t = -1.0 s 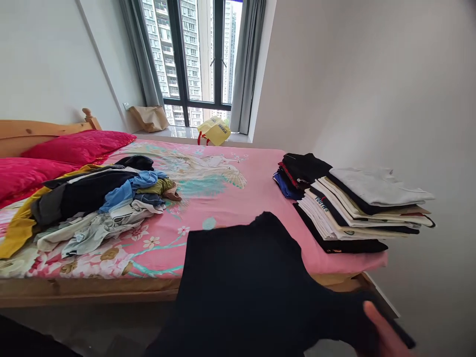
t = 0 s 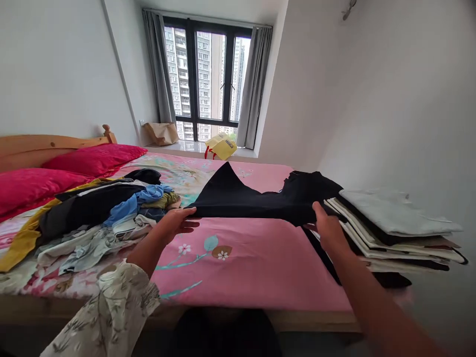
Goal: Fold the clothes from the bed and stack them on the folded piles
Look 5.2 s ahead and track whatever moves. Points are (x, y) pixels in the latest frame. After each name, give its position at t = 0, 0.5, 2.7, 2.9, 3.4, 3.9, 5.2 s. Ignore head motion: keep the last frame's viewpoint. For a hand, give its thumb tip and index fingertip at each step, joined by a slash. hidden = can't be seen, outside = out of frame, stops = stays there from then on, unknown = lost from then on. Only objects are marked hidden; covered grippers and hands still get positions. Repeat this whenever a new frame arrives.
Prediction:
black T-shirt with red heart print: (251, 203) (240, 250) (231, 242) (231, 242) (234, 243) (235, 245) (229, 245)
left hand: (198, 209)/(197, 211) (195, 282)/(187, 296) (203, 259)/(203, 245) (202, 263)/(203, 252) (183, 291)/(189, 276) (169, 288)/(181, 277) (205, 232)/(204, 224)
right hand: (313, 203)/(309, 209) (281, 300)/(287, 321) (283, 251)/(289, 247) (290, 270)/(295, 275) (286, 284)/(284, 286) (294, 293)/(292, 299) (248, 230)/(246, 223)

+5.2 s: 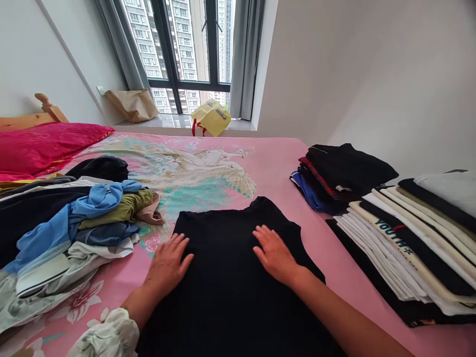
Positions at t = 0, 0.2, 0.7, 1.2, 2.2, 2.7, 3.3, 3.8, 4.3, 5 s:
black T-shirt with red heart print: (231, 278) (231, 278) (235, 261) (238, 258) (243, 263) (243, 264) (239, 269) (240, 268) (241, 266) (239, 271)
left hand: (190, 258)/(190, 242) (190, 254)/(189, 236) (188, 214)/(189, 209) (198, 213)/(203, 209) (245, 219)/(248, 216) (244, 218)/(247, 216) (243, 221)/(248, 214) (248, 220)/(249, 217) (245, 209)/(243, 207) (245, 213)/(246, 211)
right hand: (257, 250)/(253, 235) (256, 243)/(252, 230) (263, 197)/(265, 194) (264, 196)/(258, 196) (279, 194)/(278, 193) (263, 214)/(263, 211) (257, 234)/(249, 227) (276, 209)/(271, 211) (271, 199)/(271, 203) (274, 200)/(276, 205)

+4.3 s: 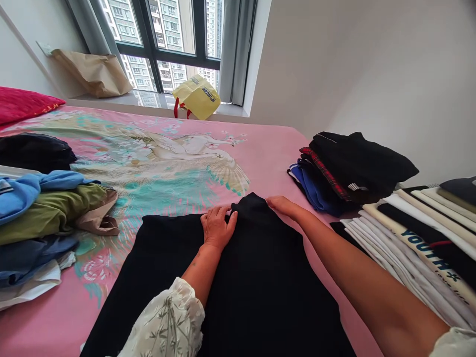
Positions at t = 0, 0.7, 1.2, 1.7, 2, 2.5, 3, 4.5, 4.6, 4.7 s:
black T-shirt with red heart print: (227, 278) (224, 283) (219, 279) (215, 282) (215, 282) (215, 282) (227, 272) (217, 257) (219, 263) (224, 263)
right hand: (266, 199)/(266, 203) (270, 200)/(271, 206) (295, 215)/(298, 220) (304, 254)/(303, 235) (311, 305)/(307, 268) outside outside (343, 329)/(341, 331) (339, 332)/(343, 338) (338, 337)/(340, 335)

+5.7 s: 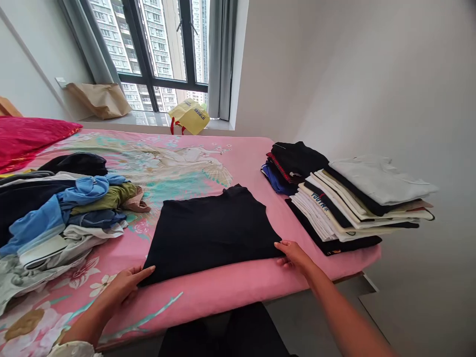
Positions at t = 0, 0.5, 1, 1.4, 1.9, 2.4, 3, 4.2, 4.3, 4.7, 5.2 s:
black T-shirt with red heart print: (213, 234) (218, 234) (211, 234) (211, 233) (211, 234) (213, 235) (214, 228) (214, 228) (214, 228) (214, 231) (218, 254)
left hand: (154, 267)/(142, 275) (158, 270)/(147, 280) (157, 268)/(148, 281) (157, 257)/(149, 274) (159, 257)/(155, 267) (156, 256)/(155, 263) (177, 267)/(175, 249) (224, 252)/(226, 244) (198, 262)/(192, 244) (146, 284)/(159, 267) (132, 319)/(156, 297)
right hand: (273, 243)/(278, 246) (274, 247)/(278, 252) (278, 246)/(279, 250) (261, 224)/(263, 225) (260, 220)/(262, 221) (241, 235)/(235, 234) (248, 256)/(248, 246) (254, 248)/(249, 238) (261, 246)/(261, 234) (286, 263)/(273, 251) (298, 276)/(282, 267)

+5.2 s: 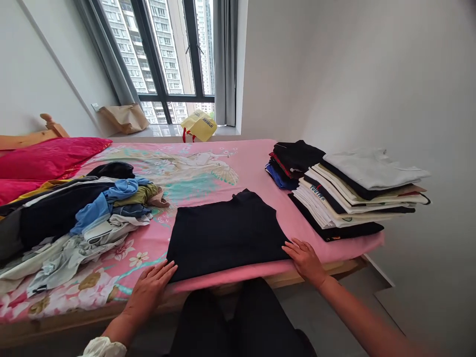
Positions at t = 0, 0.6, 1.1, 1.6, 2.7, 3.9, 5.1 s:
left hand: (163, 282)/(179, 268) (211, 270)/(221, 261) (216, 275)/(218, 255) (193, 271)/(188, 252) (252, 264)/(259, 250) (264, 265)/(266, 247) (171, 271)/(170, 254)
right hand: (297, 256)/(283, 249) (257, 267)/(246, 264) (246, 269)/(238, 260) (254, 271)/(250, 255) (278, 233)/(279, 228) (270, 252)/(268, 241) (262, 261)/(261, 245)

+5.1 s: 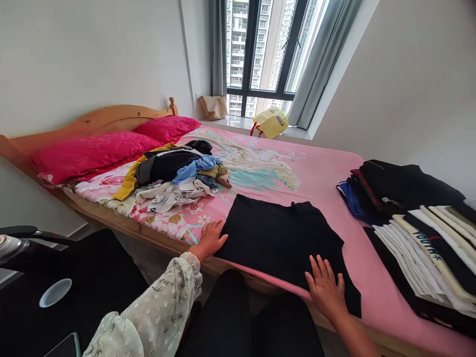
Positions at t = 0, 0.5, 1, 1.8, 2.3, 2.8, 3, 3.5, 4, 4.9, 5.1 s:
black T-shirt with red heart print: (281, 240) (281, 240) (276, 237) (271, 240) (271, 240) (274, 241) (275, 244) (279, 250) (277, 250) stops
left hand: (225, 236)/(226, 223) (230, 230)/(229, 229) (227, 243)/(220, 245) (240, 222)/(240, 218) (250, 198)/(249, 193) (242, 195)/(243, 197) (236, 200)/(239, 203) (232, 218)/(237, 222) (230, 224)/(232, 225) (251, 223)/(243, 209) (254, 226)/(250, 212)
right hand: (309, 275)/(311, 259) (314, 263)/(304, 246) (306, 259)/(299, 250) (300, 235)/(297, 230) (299, 209)/(296, 200) (313, 206)/(310, 203) (327, 215)/(322, 208) (335, 247)/(333, 245) (343, 267)/(333, 263) (305, 235)/(300, 234) (301, 234)/(297, 227)

